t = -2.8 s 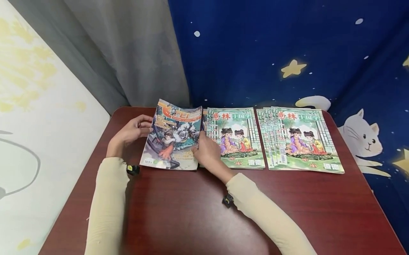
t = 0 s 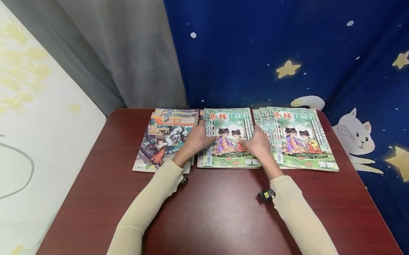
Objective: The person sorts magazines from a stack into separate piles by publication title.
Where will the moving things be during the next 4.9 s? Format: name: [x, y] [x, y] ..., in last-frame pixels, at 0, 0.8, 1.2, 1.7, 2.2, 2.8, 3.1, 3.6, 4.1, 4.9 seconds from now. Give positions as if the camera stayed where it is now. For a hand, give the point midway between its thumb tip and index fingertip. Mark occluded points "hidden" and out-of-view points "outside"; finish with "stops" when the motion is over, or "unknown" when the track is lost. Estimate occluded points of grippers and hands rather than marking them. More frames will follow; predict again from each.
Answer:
green Yilin magazine with two girls on the cover: [231, 137] [241, 139] [259, 136] [286, 141] [296, 141] [306, 139] [306, 141] [304, 142] stops
left hand: [207, 128] [217, 123] [233, 119] [256, 123] [267, 124] [275, 125] [274, 132] [275, 128] [274, 129] [275, 136]
right hand: [246, 132] [258, 128] [278, 125] [305, 132] [319, 135] [331, 131] [331, 137] [328, 142] [328, 142] unknown

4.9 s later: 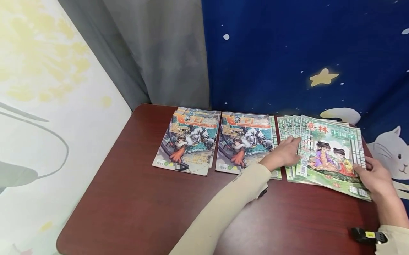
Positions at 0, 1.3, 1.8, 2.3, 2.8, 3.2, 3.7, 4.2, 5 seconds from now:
FEI magazine with orange title and fantasy cover: [245, 142] [245, 142] [245, 142] [245, 142] [248, 144] [253, 144] [254, 140] [250, 139] [208, 145]
left hand: [300, 147] [262, 131] [225, 123] [223, 126] [223, 128] [226, 126] [228, 124] [223, 123] [185, 127]

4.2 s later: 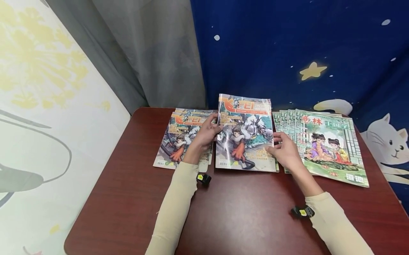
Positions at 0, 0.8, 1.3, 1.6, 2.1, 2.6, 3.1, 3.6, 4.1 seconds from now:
FEI magazine with orange title and fantasy cover: [245, 133] [205, 142] [190, 149] [186, 150] stops
left hand: [219, 121] [183, 127] [167, 137] [162, 139] [159, 136] [166, 126] [198, 122] [220, 131] [223, 133]
right hand: [266, 140] [225, 147] [208, 153] [204, 155] [203, 153] [225, 147] [257, 138] [261, 139] [263, 142]

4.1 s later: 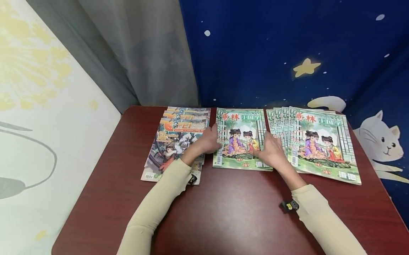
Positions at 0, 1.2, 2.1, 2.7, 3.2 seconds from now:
thin bunch of green Yilin magazines: [242, 138] [242, 137] [249, 130] [286, 136] [323, 144]
left hand: [216, 132] [217, 137] [222, 130] [253, 132] [283, 137]
right hand: [256, 141] [257, 141] [269, 132] [313, 131] [346, 142]

